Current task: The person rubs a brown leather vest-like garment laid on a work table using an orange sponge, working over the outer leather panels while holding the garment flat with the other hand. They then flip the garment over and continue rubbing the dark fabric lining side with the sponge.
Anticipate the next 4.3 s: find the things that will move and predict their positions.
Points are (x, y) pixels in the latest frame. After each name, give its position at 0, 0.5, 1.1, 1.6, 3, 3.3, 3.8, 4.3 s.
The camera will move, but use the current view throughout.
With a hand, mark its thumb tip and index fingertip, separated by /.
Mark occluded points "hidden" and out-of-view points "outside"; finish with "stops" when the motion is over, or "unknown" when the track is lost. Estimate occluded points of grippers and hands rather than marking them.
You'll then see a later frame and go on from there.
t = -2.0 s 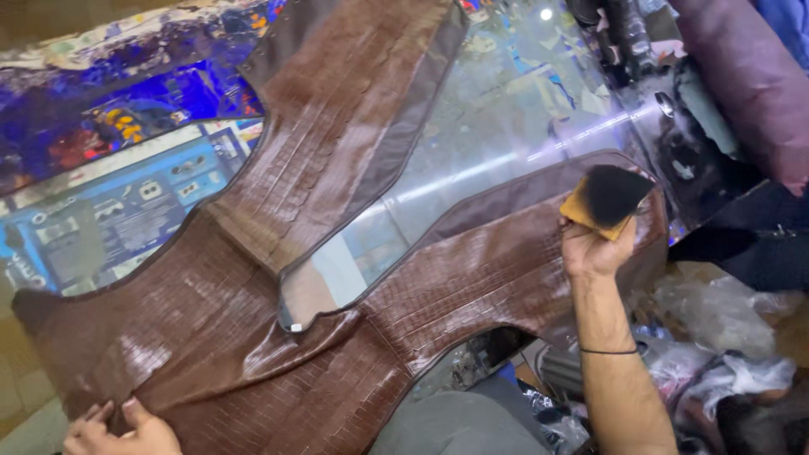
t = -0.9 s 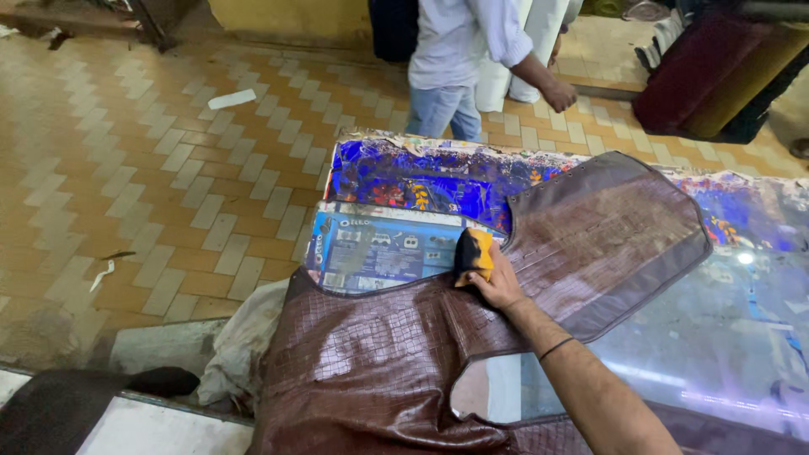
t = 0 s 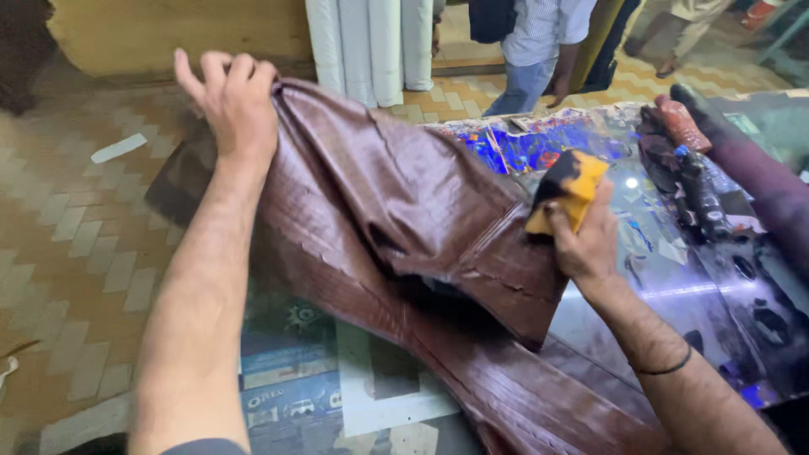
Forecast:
brown leather vest: (404, 240) (446, 252) (459, 266) (529, 285) (426, 252) (419, 254) (399, 250) (439, 247)
orange sponge stained black: (566, 192) (709, 340) (717, 317) (733, 333) (703, 283) (704, 292) stops
left hand: (260, 81)/(270, 80) (445, 273)/(439, 265) (577, 304)/(547, 267) (641, 313)/(632, 308) (503, 422)/(479, 429) (500, 429)/(469, 424) outside (414, 328)/(398, 297)
right hand: (553, 208)/(585, 180) (714, 341)/(696, 327) (725, 315)/(702, 297) (761, 341)/(708, 331) (669, 293)/(707, 268) (539, 312)/(527, 280) (493, 209)/(491, 219) (554, 213)/(570, 205)

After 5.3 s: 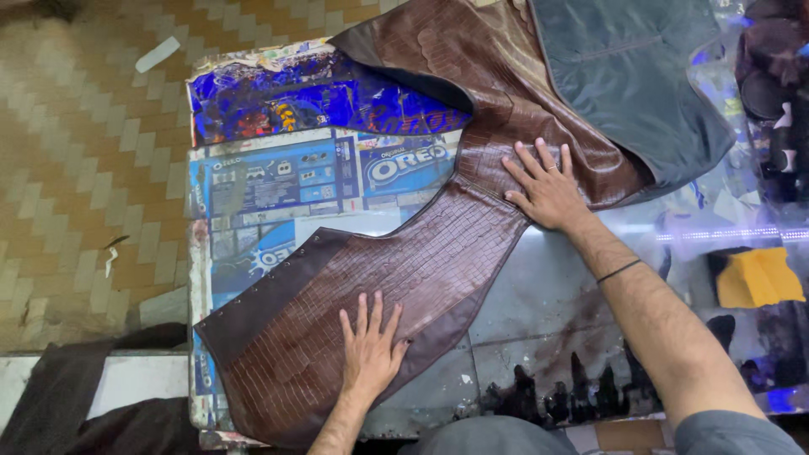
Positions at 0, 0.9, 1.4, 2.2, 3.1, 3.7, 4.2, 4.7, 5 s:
brown leather vest: (506, 164) (513, 165) (530, 157) stops
orange sponge stained black: (756, 278) (755, 269) outside outside outside outside outside (727, 329) (736, 330)
left hand: (409, 341)/(401, 301) (521, 264)/(519, 225) (516, 262)/(510, 223) (505, 258)/(500, 222) (501, 253)/(497, 221) (515, 248)/(512, 213) (545, 261)/(555, 232) (503, 255)/(506, 219) (543, 266)/(557, 254)
right hand: (504, 195)/(502, 158) (759, 282)/(793, 265) outside outside outside outside outside (754, 347)/(754, 310) (764, 350)/(757, 311)

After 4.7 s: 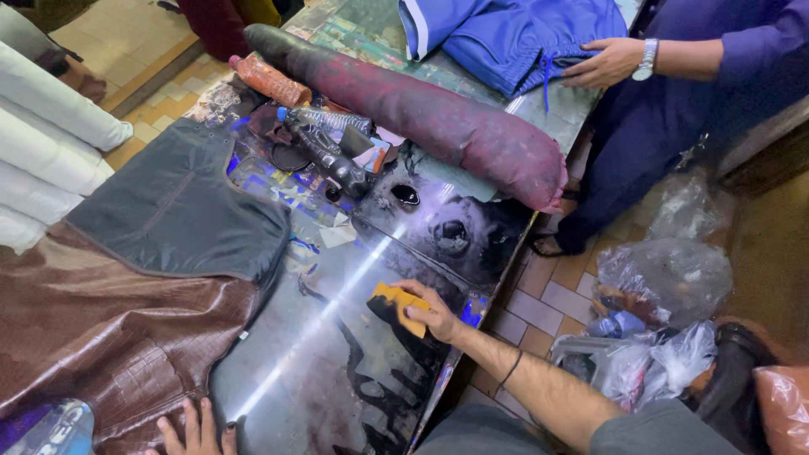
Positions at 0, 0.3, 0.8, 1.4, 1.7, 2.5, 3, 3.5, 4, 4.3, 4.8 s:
brown leather vest: (133, 348) (133, 348) (150, 340) (137, 310) (142, 334) (136, 368) (123, 372) (111, 366) (124, 364) (124, 356) (130, 361)
orange sponge stained black: (398, 308) (401, 305) (402, 306) (407, 298) (412, 290) (402, 287) (305, 369) (200, 388) (181, 412) stops
left hand: (232, 416)/(203, 390) (247, 406)/(240, 392) (219, 381)/(193, 377) (225, 326)/(188, 304) (169, 364)/(149, 344) (187, 414)/(170, 400) (199, 400)/(165, 378) (190, 414)/(165, 388) (190, 415)/(171, 392) (189, 413)/(171, 390) (186, 409)/(165, 389)
right hand: (409, 313)/(392, 287) (412, 310)/(394, 286) (412, 312)/(394, 288) (420, 298)/(404, 279) (421, 292)/(411, 280) (415, 280)/(393, 263) (320, 369)/(301, 344) (193, 376)/(178, 355) (169, 406)/(176, 357) (172, 404)/(182, 358) (164, 407)/(182, 359)

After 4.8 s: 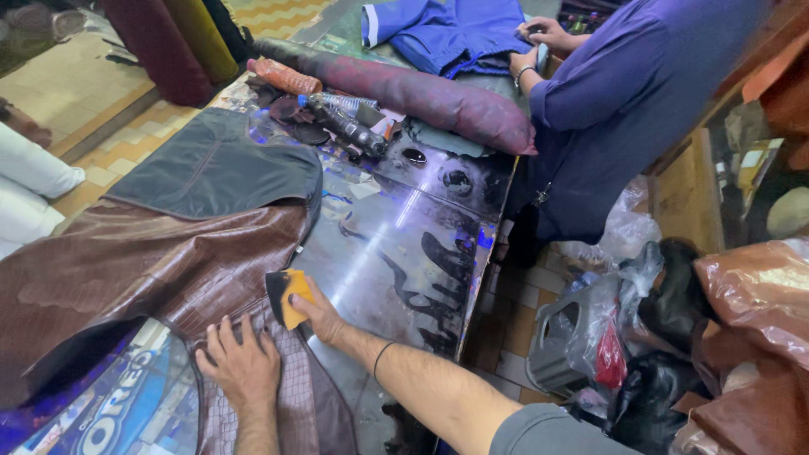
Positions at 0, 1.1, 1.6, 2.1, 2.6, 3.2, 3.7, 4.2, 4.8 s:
brown leather vest: (215, 284) (220, 280) (226, 280) (224, 291) (224, 297) (226, 299) (235, 309) (240, 313) (241, 304)
orange sponge stained black: (289, 298) (288, 297) (290, 295) (293, 292) (292, 292) (294, 283) (292, 283) (294, 282) (313, 312)
left hand: (262, 333)/(241, 316) (216, 319)/(204, 314) (209, 327)/(172, 310) (290, 346)/(269, 319) (273, 338)/(268, 317) (263, 331)/(241, 305) (264, 346)/(258, 323) (241, 360)/(243, 342) (243, 360)/(242, 343)
right hand: (280, 282)/(277, 260) (283, 287)/(280, 264) (285, 285)/(276, 263) (292, 282)/(279, 265) (290, 281)/(277, 266) (299, 272)/(271, 273) (299, 273)/(271, 275) (305, 273)/(277, 273) (314, 328)/(303, 300)

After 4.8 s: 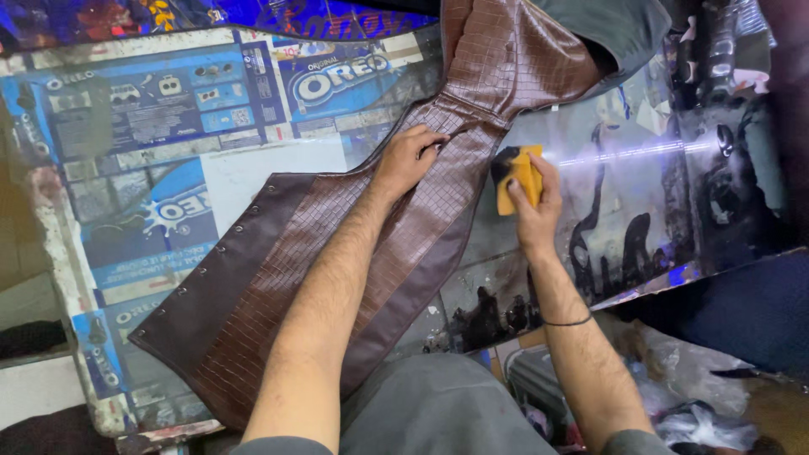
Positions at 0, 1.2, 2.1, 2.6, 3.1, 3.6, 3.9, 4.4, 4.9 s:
brown leather vest: (478, 107) (467, 109) (454, 119) (449, 117) (446, 116) (450, 117) (449, 128) (454, 129) (447, 137)
orange sponge stained black: (517, 178) (498, 160) (475, 143) (486, 134) (454, 148) (459, 147) (430, 179) (433, 174) (393, 223)
left hand: (432, 150)/(444, 138) (442, 151)/(448, 136) (434, 137)/(439, 87) (415, 176)/(410, 122) (400, 174)/(383, 114) (387, 213)/(376, 159) (373, 208)/(347, 151) (372, 241)/(364, 190) (352, 239)/(327, 184)
right hand: (503, 189)/(522, 161) (477, 177)/(494, 150) (464, 151)/(476, 130) (463, 148)/(486, 125) (440, 171)/(451, 142) (440, 167)/(453, 142) (417, 203)/(419, 178) (422, 195)/(426, 168) (392, 235)/(391, 210)

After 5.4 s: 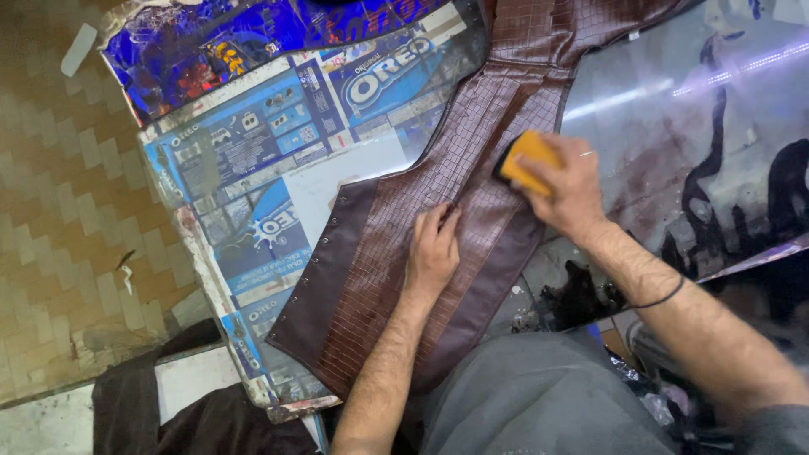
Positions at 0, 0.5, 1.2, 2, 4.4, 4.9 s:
brown leather vest: (518, 95) (511, 96) (515, 100) (527, 79) outside outside
orange sponge stained black: (528, 162) (537, 128) (576, 151) (597, 79) (732, 179) (732, 179)
left hand: (455, 231)/(457, 210) (476, 254)/(451, 211) (481, 268)/(451, 212) (481, 268)/(454, 213) unknown
right hand: (524, 185)/(521, 159) (518, 176)/(506, 157) (566, 193)/(548, 170) (580, 114)/(571, 89) (754, 174)/(756, 147) (755, 175)/(755, 148)

